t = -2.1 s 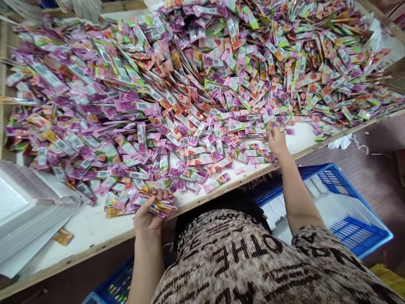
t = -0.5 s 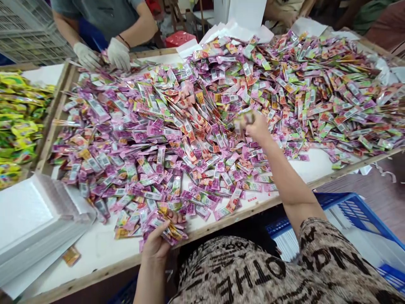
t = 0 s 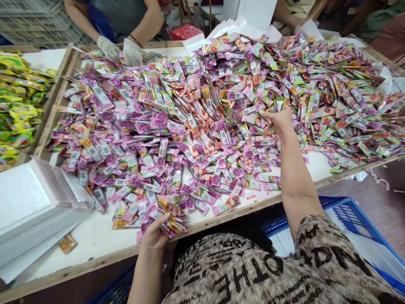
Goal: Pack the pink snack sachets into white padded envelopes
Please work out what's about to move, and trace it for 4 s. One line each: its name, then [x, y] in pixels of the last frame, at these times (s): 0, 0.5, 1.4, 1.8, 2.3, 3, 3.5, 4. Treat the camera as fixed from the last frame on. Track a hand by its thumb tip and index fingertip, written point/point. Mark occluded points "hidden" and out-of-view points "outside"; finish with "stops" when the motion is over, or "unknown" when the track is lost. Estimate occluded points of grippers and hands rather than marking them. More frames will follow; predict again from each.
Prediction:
bundle of mixed pink snack sachets: [167, 221] [167, 225] [194, 215] [195, 214] [195, 212] [157, 232] [146, 239] [148, 237]
handful of green-and-pink sachets: [273, 115] [258, 126] [211, 203] [202, 203] [196, 201] hidden hidden hidden
handful of red-and-pink sachets: hidden hidden hidden hidden hidden hidden [223, 126] [214, 127]
left hand: [171, 214]/[169, 211] [172, 219]/[173, 214] [211, 214]/[205, 202] [212, 218]/[205, 199] [207, 217]/[204, 196] [162, 224]/[163, 219] [141, 235]/[143, 224] [145, 237]/[148, 225]
right hand: [260, 110]/[268, 110] [244, 132]/[250, 132] [202, 209]/[195, 194] [200, 206]/[189, 187] [198, 198]/[189, 188] [216, 150]/[214, 145] [221, 127]/[221, 128] [207, 132]/[212, 131]

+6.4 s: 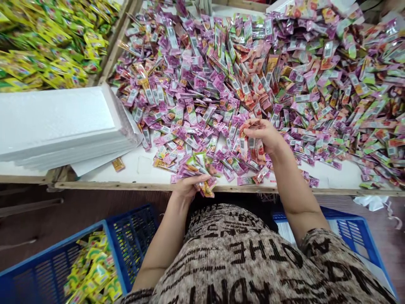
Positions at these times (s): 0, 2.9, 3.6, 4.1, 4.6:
bundle of mixed pink snack sachets: [199, 171] [266, 176] [254, 163] [232, 173] [230, 174]
white padded envelope: [56, 117] [42, 117] [206, 164] [196, 163] [200, 163]
left hand: [208, 177]/[209, 166] [134, 107]/[127, 108] [238, 173]/[236, 173] [224, 160]/[225, 160] [222, 171]/[225, 166]
right hand: [241, 133]/[244, 132] [261, 175]/[264, 172] [248, 177]/[249, 157] [239, 177]/[232, 165] [237, 174]/[233, 165]

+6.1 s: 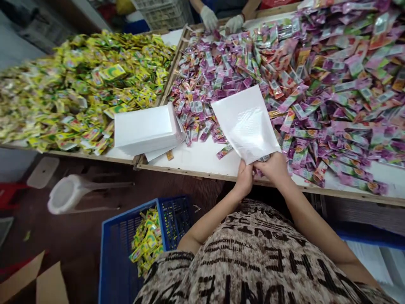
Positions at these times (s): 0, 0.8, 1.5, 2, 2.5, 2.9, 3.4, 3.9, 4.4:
bundle of mixed pink snack sachets: [261, 162] [264, 194] hidden hidden hidden hidden hidden hidden hidden
white padded envelope: [247, 124] [254, 161] [265, 170] [263, 173] [275, 186] [276, 179] [275, 177] [278, 177] [275, 180]
right hand: [252, 161]/[253, 155] [263, 187]/[265, 179] [264, 191]/[266, 190] unknown

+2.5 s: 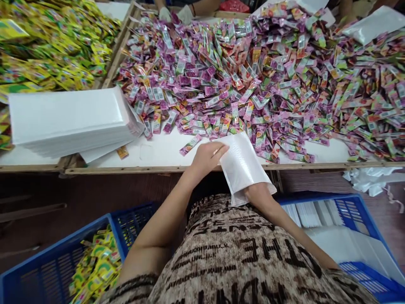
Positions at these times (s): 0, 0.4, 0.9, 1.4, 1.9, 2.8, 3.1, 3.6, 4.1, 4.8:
white padded envelope: [244, 166] [245, 162] [244, 159] [246, 158] [244, 161] [232, 153] [231, 153] [284, 145] hidden hidden
left hand: [230, 153]/[232, 155] [252, 162]/[258, 156] [236, 185]/[248, 176] [235, 186]/[248, 178] [237, 190]/[246, 180] [219, 161]/[213, 168] [223, 161]/[213, 155] [220, 150]/[215, 150] [217, 149]/[217, 153] [192, 147]/[190, 144]
right hand: [245, 183]/[238, 175] [264, 182]/[255, 180] [258, 188]/[252, 188] [323, 182]/[319, 182] [278, 180]/[277, 175] [246, 161]/[252, 164] [243, 161]/[246, 159] [288, 157]/[279, 161] unknown

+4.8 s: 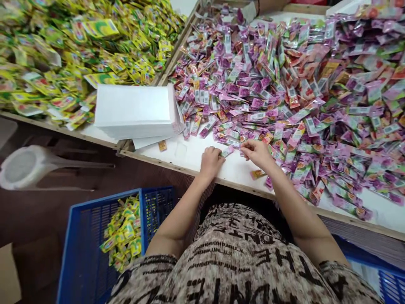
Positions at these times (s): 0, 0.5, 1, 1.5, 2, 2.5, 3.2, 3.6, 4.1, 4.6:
bundle of purple-pink snack sachets: [227, 152] [213, 132] [216, 139] [222, 152] [222, 157] [221, 161] [218, 155] stops
small bunch of green-and-pink sachets: hidden hidden hidden hidden hidden hidden [292, 134] [285, 143] [258, 155] [274, 138]
left hand: [222, 158]/[221, 154] [213, 139]/[212, 133] [211, 146]/[212, 143] [219, 155]/[215, 150] [225, 167]/[222, 154] [233, 163]/[227, 163] [229, 158]/[226, 154] stops
right hand: [241, 148]/[241, 147] [229, 145]/[230, 136] [243, 129]/[245, 128] [243, 151]/[247, 151] [228, 162]/[227, 160] [255, 155]/[259, 145] [287, 138]/[292, 135] [277, 146]/[280, 147] [255, 160]/[257, 157] [267, 145]/[271, 134]

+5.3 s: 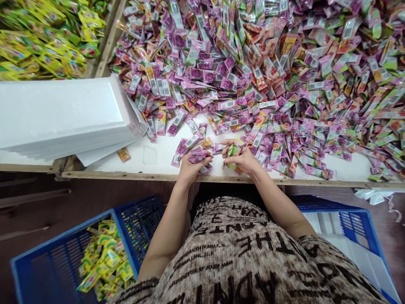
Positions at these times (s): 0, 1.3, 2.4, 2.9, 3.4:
bundle of purple-pink snack sachets: [199, 156] [195, 154] [191, 158] [201, 154] [200, 156]
small bunch of green-and-pink sachets: [233, 153] [220, 159] [222, 160] stops
left hand: [212, 158]/[209, 154] [206, 153]/[203, 151] [208, 162]/[203, 156] [216, 158]/[211, 156] [214, 158]/[210, 158]
right hand: [226, 162]/[224, 145] [252, 150]/[252, 146] [224, 161]/[226, 158] [227, 161]/[225, 157] [343, 117]/[343, 116]

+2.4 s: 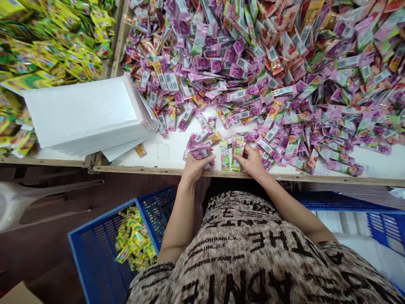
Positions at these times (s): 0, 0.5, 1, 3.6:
bundle of purple-pink snack sachets: [201, 153] [211, 149] [210, 151] [212, 146]
left hand: [217, 157]/[212, 151] [226, 152]/[221, 150] [224, 152]/[220, 152] [226, 148]/[220, 147]
right hand: [234, 155]/[237, 152] [238, 156]/[235, 151] [385, 100]/[384, 100] unknown

